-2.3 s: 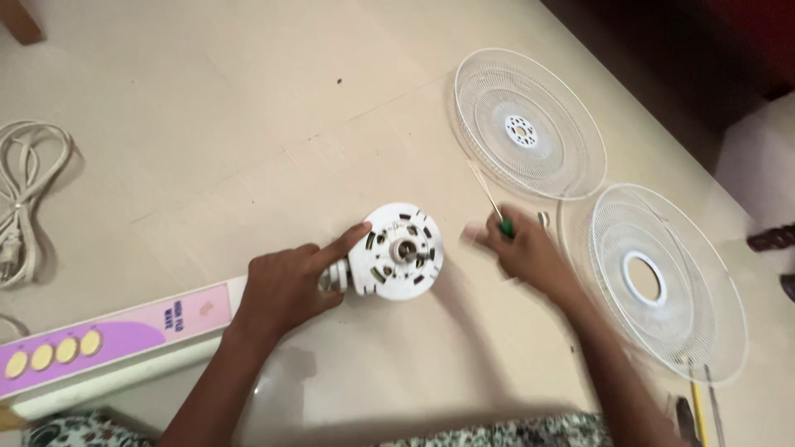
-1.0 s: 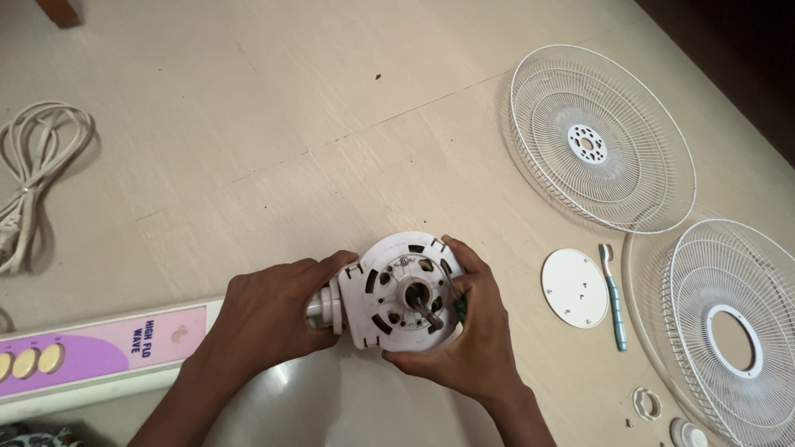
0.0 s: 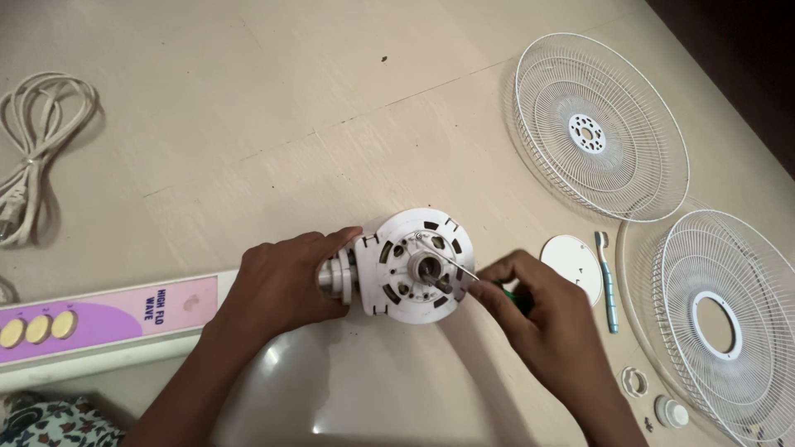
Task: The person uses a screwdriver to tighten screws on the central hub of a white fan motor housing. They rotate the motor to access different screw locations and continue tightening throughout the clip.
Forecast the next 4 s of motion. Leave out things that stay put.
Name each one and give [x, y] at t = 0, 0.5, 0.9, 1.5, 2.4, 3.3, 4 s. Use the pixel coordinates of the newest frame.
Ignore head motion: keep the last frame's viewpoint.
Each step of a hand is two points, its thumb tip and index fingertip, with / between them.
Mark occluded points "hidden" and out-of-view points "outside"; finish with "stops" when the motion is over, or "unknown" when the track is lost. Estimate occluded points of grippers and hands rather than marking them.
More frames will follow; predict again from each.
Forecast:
white fan motor housing with stand: [416, 266] [418, 270] [431, 258] [426, 257] [428, 260] [425, 256] [423, 244]
green-handled screwdriver: [482, 281] [486, 282] [487, 282] [483, 274] [470, 277] [468, 274] [456, 260]
left hand: [343, 312]/[360, 224] [368, 314]/[391, 199] [406, 311]/[428, 214] [406, 314]/[428, 223] [407, 314]/[424, 223] [398, 315]/[433, 228] [418, 223]/[417, 207]
right hand: [481, 293]/[489, 291] [478, 289]/[490, 283] [481, 280]/[483, 280] [474, 276]/[478, 274] [473, 271]/[468, 303] [470, 267]/[466, 296] [459, 255]/[455, 279]

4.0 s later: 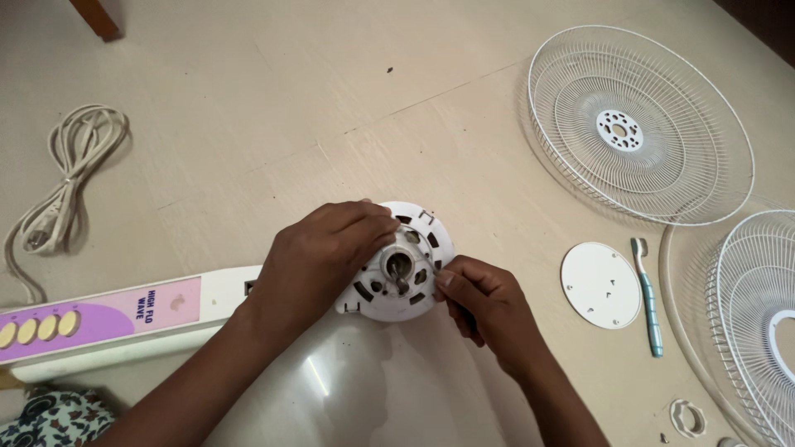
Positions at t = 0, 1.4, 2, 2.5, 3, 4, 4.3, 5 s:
white fan motor housing with stand: [395, 262] [395, 269] [393, 270] [389, 272] [388, 269] [381, 269] [385, 268] [376, 270]
green-handled screwdriver: [442, 278] [459, 268] [426, 241] [427, 235] [511, 238] [423, 240] [405, 232] [409, 243]
left hand: [389, 241]/[388, 224] [394, 253]/[400, 220] [369, 334]/[397, 219] [363, 336]/[392, 219] [363, 334]/[392, 218] [361, 331]/[389, 213] [366, 331]/[385, 219] [359, 329]/[383, 197]
right hand: [445, 273]/[441, 298] [445, 275]/[458, 266] [460, 259]/[424, 239] [421, 230]/[436, 241] [465, 279]/[512, 263] [395, 247]/[403, 236] [401, 246]/[399, 221] [399, 257]/[401, 232]

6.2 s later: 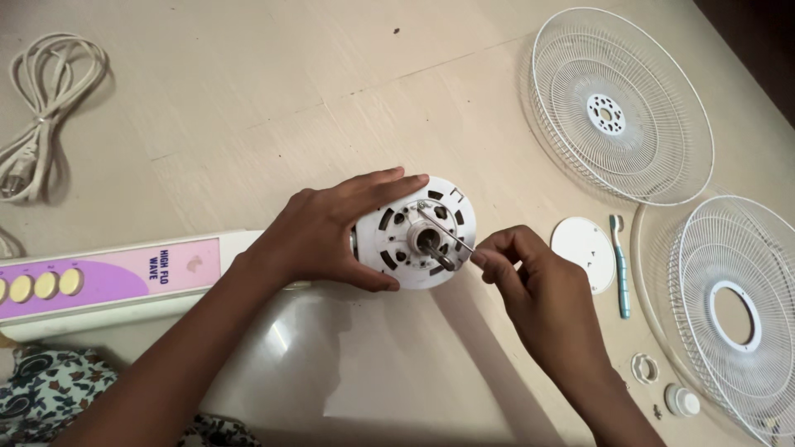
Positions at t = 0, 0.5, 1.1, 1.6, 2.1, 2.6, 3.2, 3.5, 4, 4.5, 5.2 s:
white fan motor housing with stand: [416, 233] [419, 235] [414, 236] [410, 237] [413, 225] [410, 233] [414, 236] [410, 240] [411, 249] [419, 248] [418, 239]
green-handled screwdriver: [476, 253] [480, 260] [472, 221] [429, 224] [502, 199] [513, 189] [499, 174] [500, 188] [508, 212] [531, 223] [530, 250]
small metal screw: [421, 205] [421, 205] [421, 205] [451, 196] [478, 188] [484, 175] [462, 171] hidden hidden hidden [490, 247]
left hand: [387, 295]/[420, 179] [391, 297]/[425, 187] [390, 296]/[423, 189] [389, 298]/[421, 182] [400, 280]/[386, 144] [346, 272]/[356, 192] [390, 297]/[370, 166] [388, 294]/[373, 169] [384, 271]/[383, 179] [382, 279]/[379, 204] [386, 272]/[379, 197]
right hand: [479, 257]/[491, 266] [492, 256]/[489, 277] [451, 229]/[452, 210] [442, 237]/[427, 204] [477, 196]/[479, 193] [486, 183]/[485, 182] [470, 173]/[467, 173] [472, 182]/[469, 184] [479, 200]/[480, 201] [510, 208]/[511, 209] [500, 252]/[501, 247]

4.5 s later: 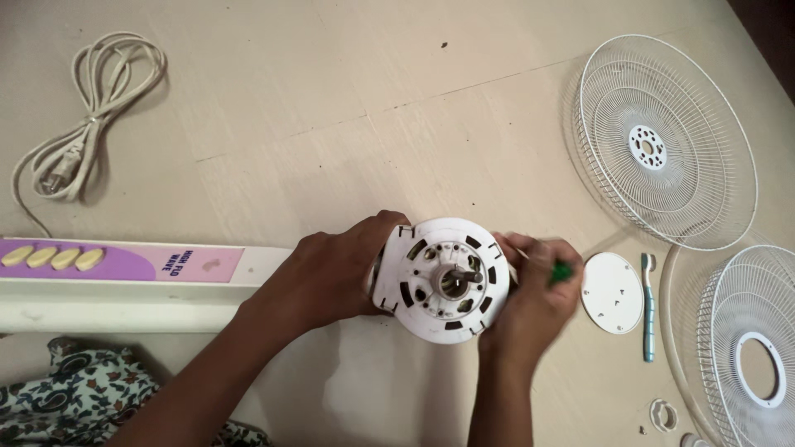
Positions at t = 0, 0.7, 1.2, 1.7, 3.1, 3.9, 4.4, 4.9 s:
white fan motor housing with stand: [442, 281] [442, 272] [443, 274] [445, 265] stops
green-handled screwdriver: [566, 266] [562, 294] [556, 296] [559, 290] [556, 292] [549, 294] [526, 294] [530, 298]
small metal screw: hidden [519, 288] [515, 286] [516, 275] [523, 277] [511, 282] [486, 285] [491, 287]
left hand: [400, 310]/[405, 230] [406, 303]/[405, 223] [402, 305]/[403, 222] [417, 322]/[425, 215] [415, 322]/[417, 205] stops
right hand: [544, 248]/[545, 248] [528, 293]/[530, 287] [525, 290]/[517, 281] [534, 283]/[525, 274] [530, 285]/[529, 276] [518, 285]/[516, 274] [494, 294]/[496, 279] [502, 294]/[499, 282]

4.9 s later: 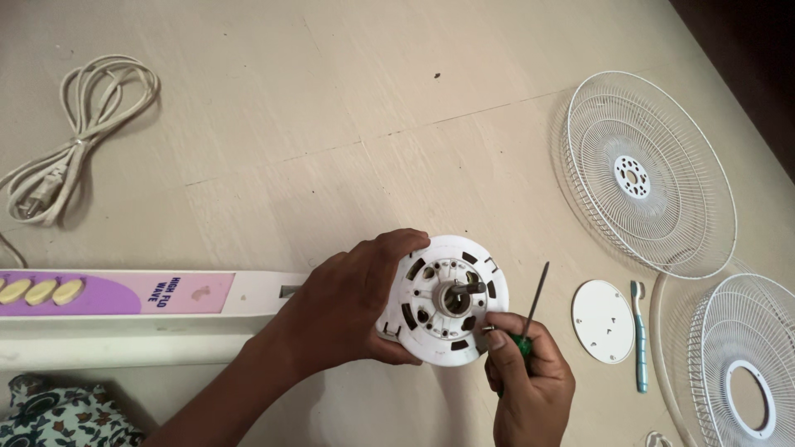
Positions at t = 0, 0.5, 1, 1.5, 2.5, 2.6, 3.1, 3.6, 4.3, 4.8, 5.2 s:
white fan motor housing with stand: [445, 300] [445, 297] [441, 296] [442, 297] [438, 286] [438, 286] [437, 287] [435, 286] [434, 284] [438, 288] [440, 290]
green-handled screwdriver: [524, 335] [490, 350] [473, 351] [554, 348] [526, 364] [524, 364] [472, 326] [476, 321] [479, 325] [536, 374] [522, 384]
small metal screw: [488, 328] [453, 337] [440, 334] [438, 320] stops
left hand: [414, 360]/[417, 240] [420, 358]/[415, 238] [412, 361]/[414, 242] [415, 362]/[414, 239] [412, 352]/[414, 226] [412, 350]/[413, 226] [410, 348]/[412, 227] [411, 348]/[411, 225] [410, 347]/[410, 222] [411, 350]/[414, 227] [414, 350]/[416, 231]
right hand: [497, 331]/[493, 318] [460, 349]/[466, 328] [449, 346]/[456, 320] [528, 353]/[550, 329] [514, 379]/[537, 360] [513, 377]/[533, 361] [489, 340]/[515, 320] [494, 325]/[537, 316] [488, 330]/[536, 329] [520, 386]/[542, 377] [509, 394]/[529, 383]

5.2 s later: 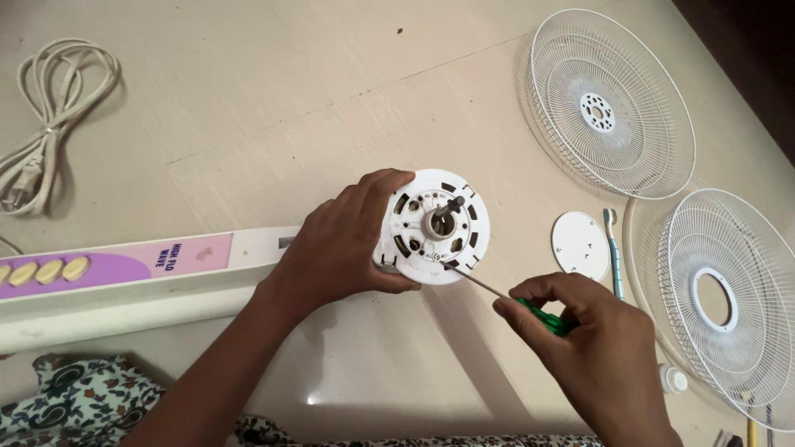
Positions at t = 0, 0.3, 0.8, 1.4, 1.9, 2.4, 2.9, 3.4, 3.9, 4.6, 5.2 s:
white fan motor housing with stand: [434, 227] [433, 226] [434, 225] [438, 212] [438, 211] [436, 202] [437, 209] [430, 205] [429, 203] [431, 202] [424, 196]
green-handled screwdriver: [514, 302] [517, 293] [502, 290] [530, 288] [525, 263] [519, 259] [486, 268] [501, 246] [501, 241] [492, 249] [489, 251]
small metal screw: [436, 257] [436, 257] [436, 257] [436, 257] [436, 257] [436, 257] [436, 257] [436, 257] [436, 257] [431, 229] [380, 187]
left hand: [416, 286]/[406, 174] [414, 285]/[406, 174] [431, 289]/[408, 174] [425, 273]/[426, 239] [423, 271]/[434, 233] [427, 264]/[435, 225] [434, 248]/[425, 233] [425, 271]/[425, 225] [426, 267]/[423, 223] [430, 240]/[431, 218] [385, 191]/[371, 177]
right hand: [504, 311]/[521, 301] [506, 302]/[522, 294] [514, 293]/[507, 295] [530, 305]/[541, 287] [527, 277]/[529, 260] [518, 275]/[523, 259] [487, 284]/[492, 267] [519, 259]/[511, 241] [507, 246]/[515, 245] [480, 252]/[485, 246] [424, 273]/[494, 193]

